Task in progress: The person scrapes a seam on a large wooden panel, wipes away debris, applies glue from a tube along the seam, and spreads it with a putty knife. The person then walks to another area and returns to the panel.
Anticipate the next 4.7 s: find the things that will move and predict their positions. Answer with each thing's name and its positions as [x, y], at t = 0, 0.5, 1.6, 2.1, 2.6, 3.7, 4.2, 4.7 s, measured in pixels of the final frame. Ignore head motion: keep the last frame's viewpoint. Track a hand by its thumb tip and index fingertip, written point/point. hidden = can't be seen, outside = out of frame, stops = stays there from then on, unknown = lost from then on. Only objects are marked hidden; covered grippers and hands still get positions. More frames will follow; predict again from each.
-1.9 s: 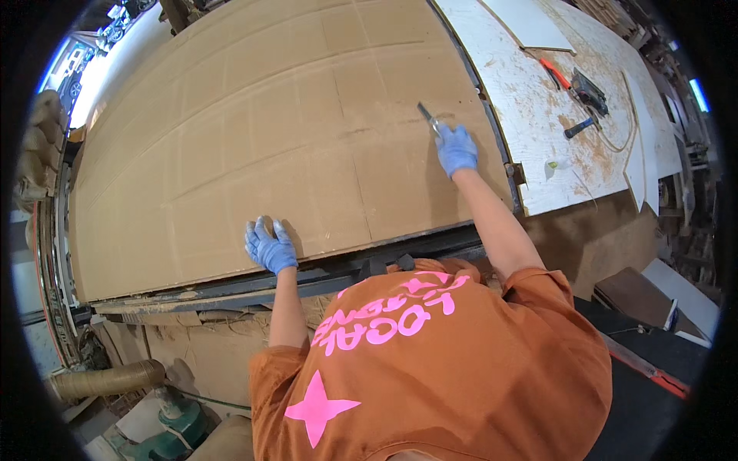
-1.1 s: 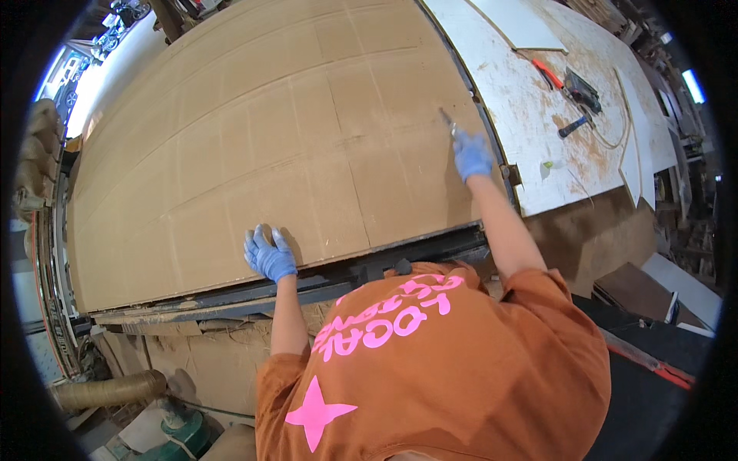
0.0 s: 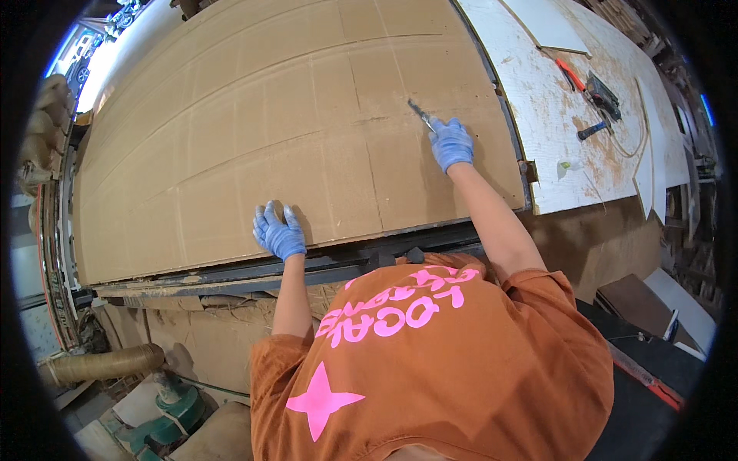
silver utility knife: [428, 122] [437, 126] [416, 133] [416, 140] [425, 119] [475, 157] [450, 159] [388, 154]
left hand: [288, 209]/[271, 205] [288, 208]/[271, 204] [288, 208]/[271, 204] [287, 210]/[270, 207] [290, 206]/[272, 201] [286, 207]/[268, 203] [294, 207]/[272, 198] [294, 187]/[276, 171]
right hand: [433, 139]/[434, 127] [441, 141]/[443, 129] [421, 146]/[419, 131] [419, 148]/[420, 135] [429, 134]/[428, 123] [476, 152]/[469, 145] [453, 164]/[446, 152] [383, 172]/[384, 152]

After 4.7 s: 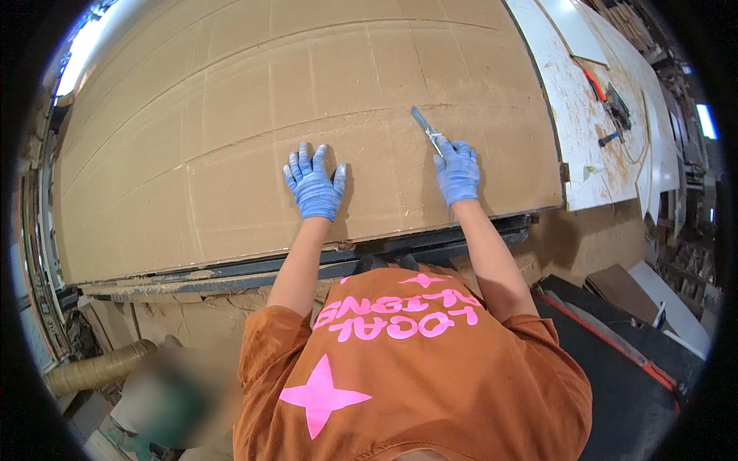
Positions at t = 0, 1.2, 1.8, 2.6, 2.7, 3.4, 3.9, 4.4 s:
silver utility knife: [435, 139] [467, 143] [439, 135] [479, 114] [477, 125] [421, 167] [420, 174] [420, 174]
left hand: [343, 168]/[321, 148] [345, 169]/[325, 148] [344, 171]/[324, 150] [344, 166]/[323, 146] [340, 169]/[321, 149] [330, 198]/[310, 175] [328, 197]/[313, 175] [361, 184]/[340, 170]
right hand: [439, 159]/[443, 139] [470, 160]/[474, 142] [445, 149]/[448, 133] [476, 123]/[480, 111] [475, 135]/[479, 124] [432, 189]/[439, 170] [471, 259]/[477, 248] [487, 296]/[486, 289]

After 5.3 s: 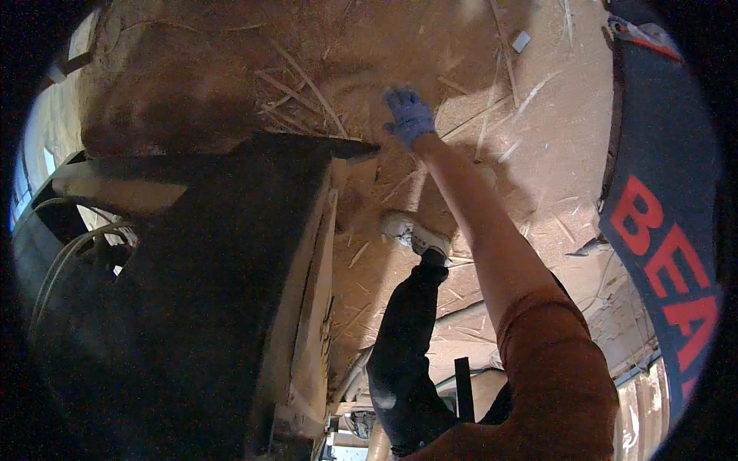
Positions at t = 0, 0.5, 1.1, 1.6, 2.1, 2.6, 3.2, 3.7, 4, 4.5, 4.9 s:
handful of sawdust: hidden [421, 161] hidden hidden [80, 413] [87, 414] [76, 400] [73, 391] [75, 391] [72, 387] [70, 383]
left hand: [211, 448]/[200, 442] [209, 456]/[198, 447] outside outside [142, 417]/[144, 418] [144, 421]/[146, 421] unknown
right hand: [392, 121]/[386, 91] [404, 159]/[401, 154] unknown

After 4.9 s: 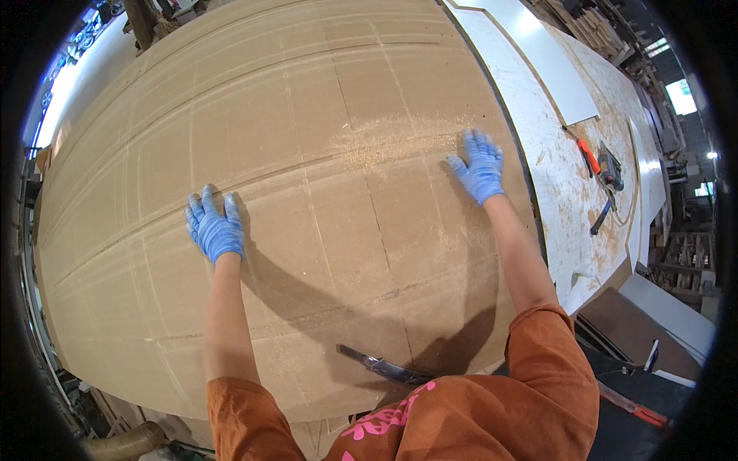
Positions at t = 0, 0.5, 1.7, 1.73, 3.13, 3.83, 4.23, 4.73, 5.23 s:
right hand: [449, 160]/[468, 131] [461, 169]/[474, 142] [471, 148]/[486, 125] [471, 147]/[486, 125] [498, 169]/[512, 149] [363, 340]/[373, 290] [463, 281]/[483, 247] [470, 246]/[494, 218] [395, 294]/[406, 249]

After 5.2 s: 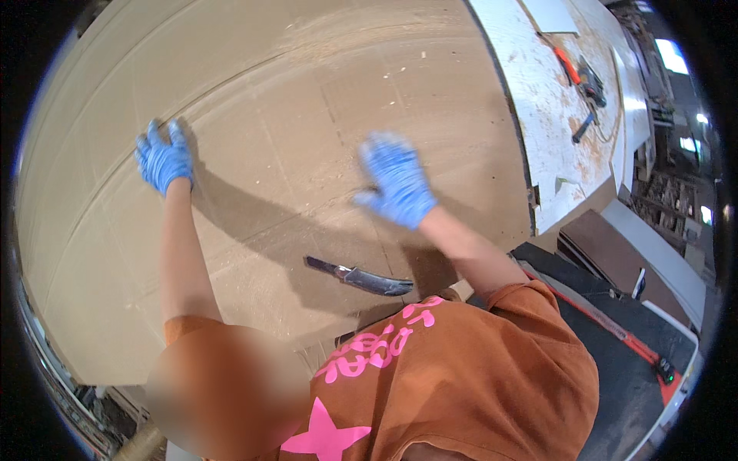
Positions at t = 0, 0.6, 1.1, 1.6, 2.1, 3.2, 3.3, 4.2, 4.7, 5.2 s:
right hand: [362, 196]/[368, 146] [482, 146]/[504, 126] [380, 75]/[387, 36] [340, 84]/[336, 41] [310, 92]/[308, 47] [320, 86]/[332, 39] [329, 80]/[342, 35] [309, 92]/[313, 46] [360, 64]/[380, 23] unknown

